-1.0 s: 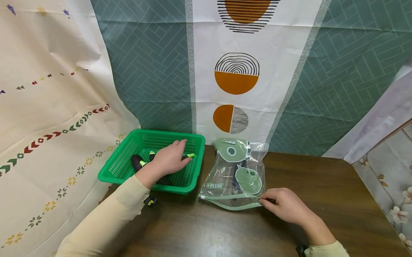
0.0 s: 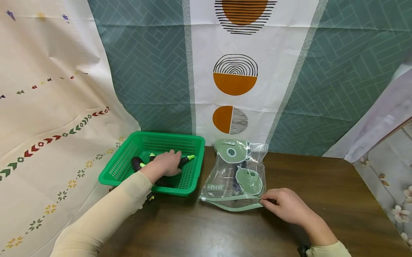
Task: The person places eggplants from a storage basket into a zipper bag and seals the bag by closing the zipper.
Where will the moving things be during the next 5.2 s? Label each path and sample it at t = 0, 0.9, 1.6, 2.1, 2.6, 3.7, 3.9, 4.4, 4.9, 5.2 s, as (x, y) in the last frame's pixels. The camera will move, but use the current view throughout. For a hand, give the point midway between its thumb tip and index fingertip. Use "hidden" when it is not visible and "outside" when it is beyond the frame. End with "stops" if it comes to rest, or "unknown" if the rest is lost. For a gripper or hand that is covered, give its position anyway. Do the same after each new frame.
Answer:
dark eggplant with green stem: (181, 162) (180, 163) (181, 162) (181, 163) (180, 164) (181, 160) (182, 159) (185, 157) (188, 155) (189, 154)
left hand: (179, 162) (176, 167) (173, 169) (173, 169) (174, 170) (178, 164) (179, 164) (182, 161) (186, 160) (188, 160)

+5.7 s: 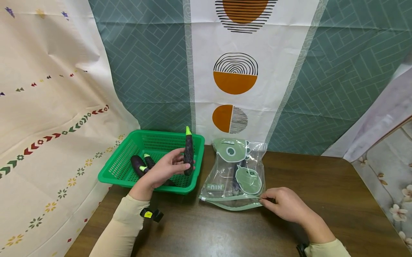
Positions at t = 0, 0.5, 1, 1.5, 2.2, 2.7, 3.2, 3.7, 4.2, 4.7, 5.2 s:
dark eggplant with green stem: (189, 151) (191, 151) (197, 154) (203, 159) (214, 169) (221, 178) (227, 187) (229, 193) (230, 200) (229, 208) (229, 216)
left hand: (187, 157) (191, 156) (196, 160) (202, 165) (212, 176) (219, 183) (224, 192) (225, 198) (228, 206) (227, 213) (226, 221)

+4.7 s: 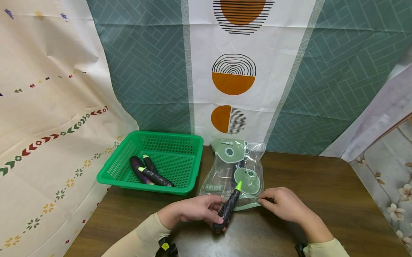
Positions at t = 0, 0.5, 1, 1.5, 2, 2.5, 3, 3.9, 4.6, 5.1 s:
dark eggplant with green stem: (228, 208) (227, 216) (226, 218) (224, 220) (221, 215) (219, 212) (218, 209) (220, 202) (222, 199) (224, 195)
left hand: (225, 213) (224, 221) (222, 225) (221, 226) (218, 223) (216, 220) (217, 217) (218, 213) (217, 215) (216, 217)

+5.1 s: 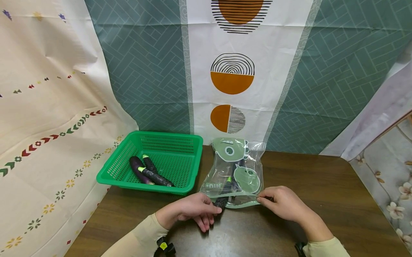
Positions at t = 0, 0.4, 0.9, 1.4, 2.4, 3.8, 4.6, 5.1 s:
dark eggplant with green stem: (224, 194) (225, 193) (227, 190) (228, 185) stops
left hand: (216, 217) (215, 215) (218, 211) (222, 208) (220, 207) (185, 169) (173, 166) (165, 167)

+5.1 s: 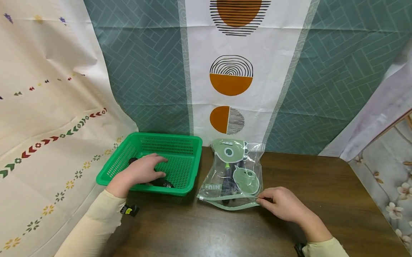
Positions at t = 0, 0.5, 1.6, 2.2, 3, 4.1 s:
dark curved eggplant with green stem: (158, 181) (158, 181) (156, 179) (159, 180) (165, 174) (176, 161)
left hand: (165, 169) (158, 174) (150, 177) (152, 180) (160, 178) (172, 167)

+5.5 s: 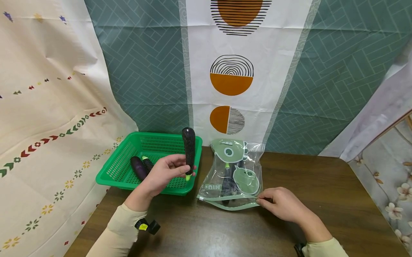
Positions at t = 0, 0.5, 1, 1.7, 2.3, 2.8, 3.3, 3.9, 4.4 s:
dark curved eggplant with green stem: (190, 152) (197, 156) (207, 163) (219, 176) (230, 191) (234, 199) (234, 203) (233, 210) (229, 212)
left hand: (189, 165) (197, 169) (208, 177) (216, 188) (222, 201) (225, 209) (225, 212) (223, 219) (220, 219)

